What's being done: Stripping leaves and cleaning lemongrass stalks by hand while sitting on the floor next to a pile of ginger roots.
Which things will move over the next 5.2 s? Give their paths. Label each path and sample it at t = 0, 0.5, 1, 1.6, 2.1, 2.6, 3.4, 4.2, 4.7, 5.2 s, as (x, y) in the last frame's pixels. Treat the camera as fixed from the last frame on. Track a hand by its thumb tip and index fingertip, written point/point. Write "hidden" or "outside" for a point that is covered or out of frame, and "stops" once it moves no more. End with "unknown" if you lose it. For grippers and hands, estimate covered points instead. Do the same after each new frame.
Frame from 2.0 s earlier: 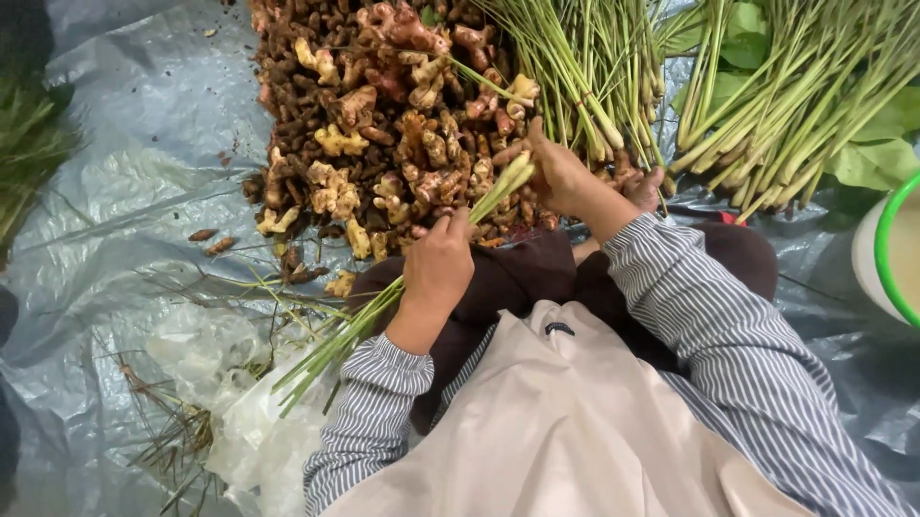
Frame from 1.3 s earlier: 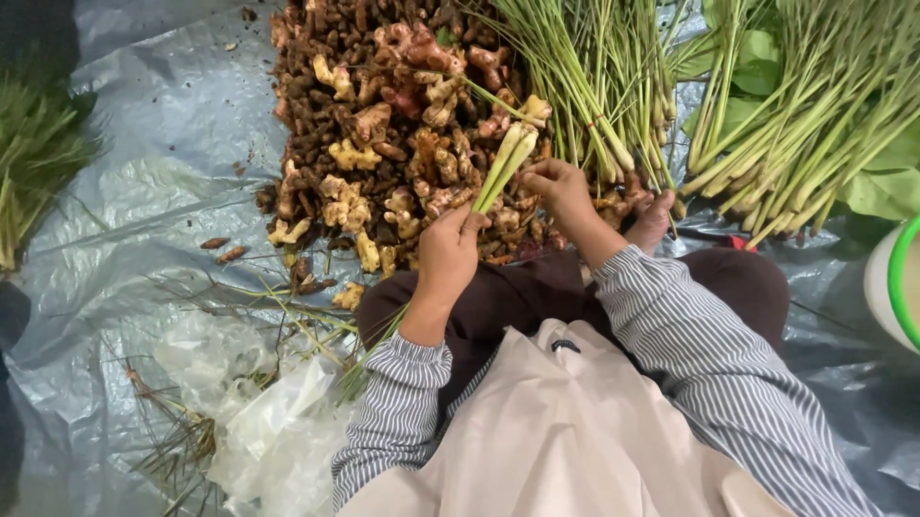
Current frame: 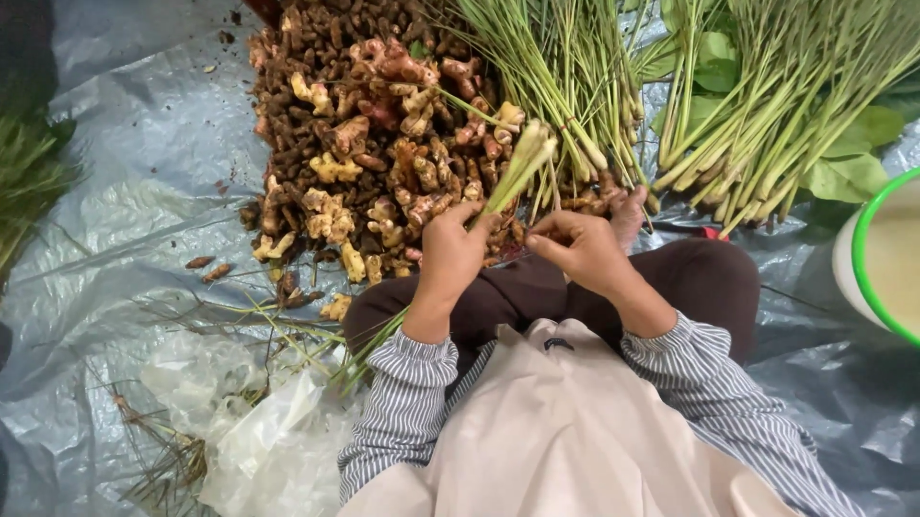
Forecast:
small bunch of lemongrass stalks: (467, 237) (473, 205) (416, 289) (504, 221) (406, 285) (540, 203) (410, 251) (452, 112) (519, 111) (512, 116)
left hand: (499, 217)/(486, 207) (480, 182)/(485, 229) (515, 248)/(522, 237) (507, 198)/(527, 214) (517, 248)/(522, 241) (539, 195)/(561, 218) (521, 232)/(522, 222) (550, 172)/(564, 144) (563, 181)/(557, 154) (550, 173)/(553, 160)
right hand: (534, 243)/(531, 238) (566, 261)/(561, 202) (706, 185)/(664, 104) (633, 230)/(603, 193) (706, 171)/(628, 130) (549, 267)/(550, 199) (696, 143)/(634, 114) (560, 203)/(565, 196) (536, 239)/(544, 237) (539, 241)/(539, 233)

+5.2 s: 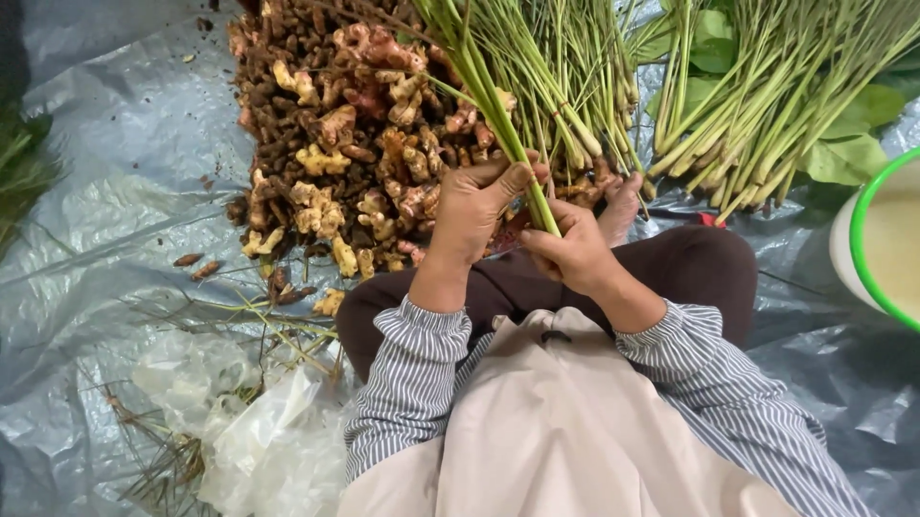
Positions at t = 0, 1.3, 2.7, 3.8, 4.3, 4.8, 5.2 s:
small bunch of lemongrass stalks: (492, 108) (465, 100) (516, 56) (530, 58) (530, 58) hidden hidden
small bunch of lemongrass stalks: hidden hidden hidden (712, 38) (571, 95) (547, 99) (528, 100)
left hand: (532, 166)/(535, 152) (541, 175)/(541, 170) (494, 194)/(499, 177) (538, 194)/(550, 192) (563, 214)/(573, 208) (550, 198)/(564, 199) (555, 197)/(563, 186)
right hand: (524, 234)/(524, 227) (530, 230)/(522, 212) (573, 133)/(598, 124) (672, 75)/(676, 55) (650, 117)/(662, 92) (748, 119)/(762, 117) (573, 186)/(576, 176)

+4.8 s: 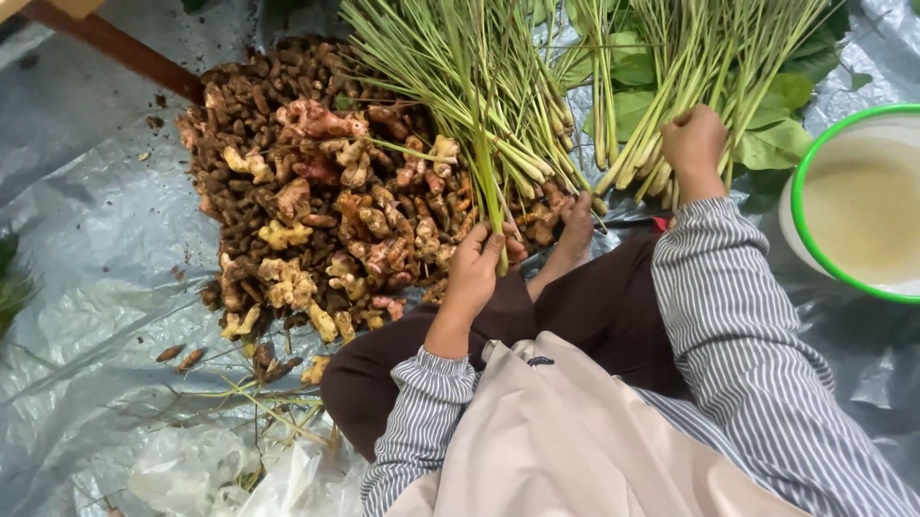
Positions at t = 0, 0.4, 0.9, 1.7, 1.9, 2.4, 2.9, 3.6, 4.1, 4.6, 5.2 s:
small bunch of lemongrass stalks: (479, 144) (462, 146) (379, 139) (404, 134) (386, 140) (473, 161) (480, 150) (501, 150) (425, 146) (425, 155) (446, 152)
left hand: (499, 231)/(513, 230) (505, 229)/(510, 218) (483, 211)/(476, 212) (497, 222)/(504, 221) (481, 219)/(487, 221) (502, 247)/(504, 234) (511, 231)/(520, 221) (522, 243)/(533, 240) (483, 211)/(489, 205) (494, 218)/(497, 210) (498, 225)/(504, 219)
right hand: (672, 126)/(683, 122) (518, 217)/(519, 207) (494, 236)/(491, 209) (494, 250)/(491, 232) (526, 238)/(528, 234) (672, 136)/(683, 135) (579, 160)/(582, 153) (514, 196)/(519, 184) (506, 229)/(494, 214) (524, 232)/(517, 215) (700, 149)/(705, 151)

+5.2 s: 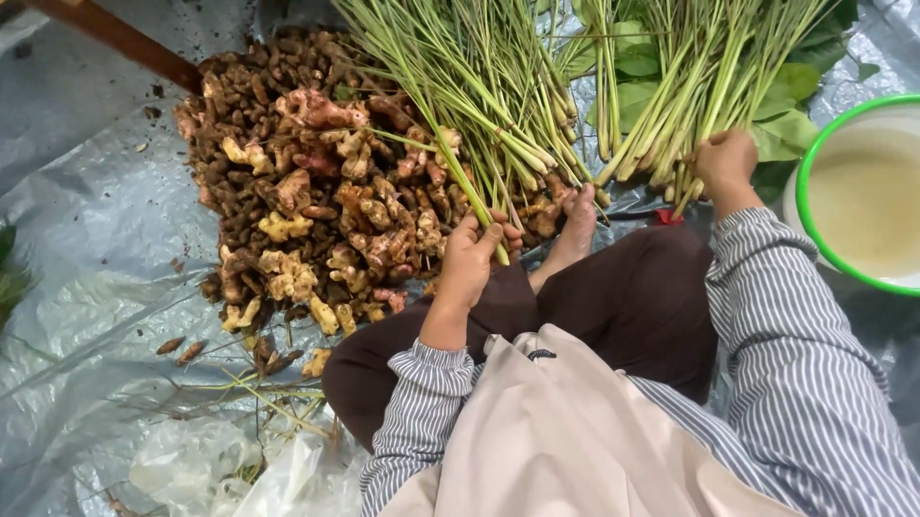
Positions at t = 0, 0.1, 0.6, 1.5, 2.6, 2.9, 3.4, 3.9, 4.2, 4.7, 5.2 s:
small bunch of lemongrass stalks: (446, 151) (451, 151) (464, 153) (453, 149) (478, 153) (481, 144) (459, 155) (401, 171) (396, 167) (396, 181) (347, 210)
left hand: (498, 225)/(505, 218) (503, 229)/(509, 223) (513, 235)/(519, 229) (516, 226)/(520, 221) (503, 221)/(504, 198) (503, 224)/(504, 214) (504, 222)/(500, 214) (478, 233)/(484, 197) (479, 216)/(484, 209) (491, 218)/(490, 209) (468, 223)/(465, 218)
right hand: (704, 147)/(709, 149) (700, 142)/(726, 129) (651, 146)/(668, 150) (589, 186)/(590, 162) (520, 237)/(512, 226) (526, 235)/(522, 222) (524, 238)/(511, 221) (517, 253)/(503, 222) (520, 236)/(509, 223) (572, 182)/(505, 183) (485, 236)/(487, 200)

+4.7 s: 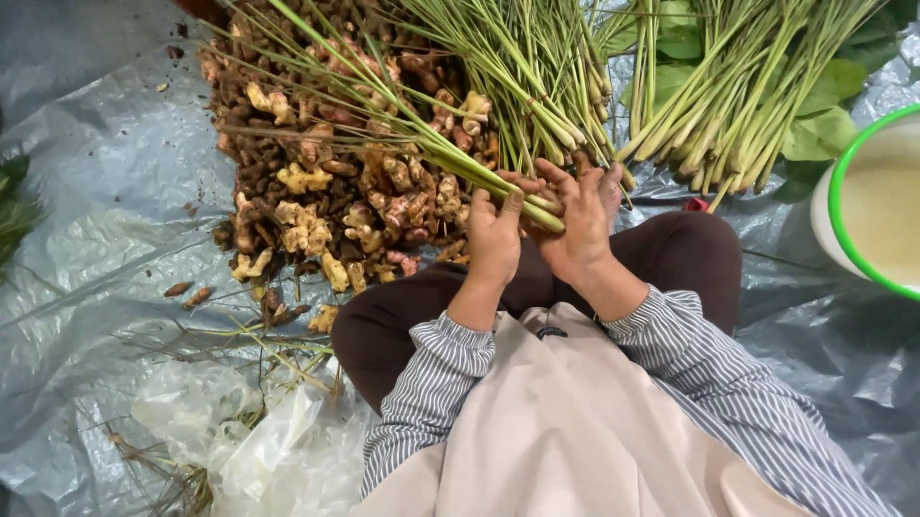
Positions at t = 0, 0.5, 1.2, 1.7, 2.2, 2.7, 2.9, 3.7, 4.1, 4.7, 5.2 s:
small bunch of lemongrass stalks: (424, 141) (370, 167) (341, 223) (362, 284) (379, 288) (415, 274) (424, 266) (437, 263) (434, 260) (447, 217) (416, 245)
left hand: (518, 189)/(517, 180) (492, 193)/(490, 187) (487, 219)/(478, 179) (430, 227)/(431, 208) (435, 214)/(425, 203) (486, 206)/(491, 191) (493, 207)/(496, 196) (513, 218)/(515, 198) (497, 195)/(488, 178) (480, 178)/(478, 169) (496, 198)/(496, 179)
right hand: (609, 157)/(536, 154) (508, 208)/(514, 171) (499, 201)/(491, 191) (496, 159)/(485, 173) (513, 221)/(517, 218) (505, 193)/(506, 185) (509, 200)/(514, 191) (607, 153)/(599, 134) (528, 223)/(519, 186) (519, 241)/(523, 258) (628, 187)/(608, 133)

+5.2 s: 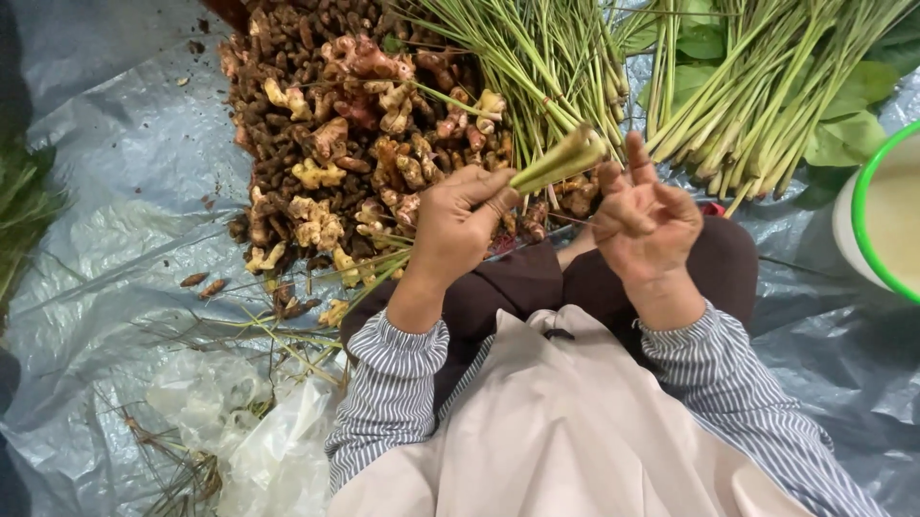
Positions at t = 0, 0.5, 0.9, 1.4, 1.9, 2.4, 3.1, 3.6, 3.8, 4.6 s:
small bunch of lemongrass stalks: (438, 237) (455, 259) (468, 234) (394, 255) (463, 256) (408, 253) (397, 224) (399, 161) (494, 108) (479, 112)
left hand: (520, 191)/(520, 171) (531, 200)/(530, 175) (516, 184)/(522, 171) (507, 224)/(509, 218) (539, 194)/(542, 190) (511, 220)/(517, 214) (526, 244)/(519, 215) (532, 202)/(524, 191) (540, 220)/(515, 180) (542, 205)/(532, 169)
right hand: (655, 181)/(636, 126) (574, 244)/(558, 172) (609, 210)/(573, 182) (678, 179)/(622, 121) (590, 229)/(570, 195) (698, 177)/(628, 123) (538, 250)/(538, 218) (539, 223)/(558, 217) (531, 225)/(540, 239) (524, 244)/(535, 248)

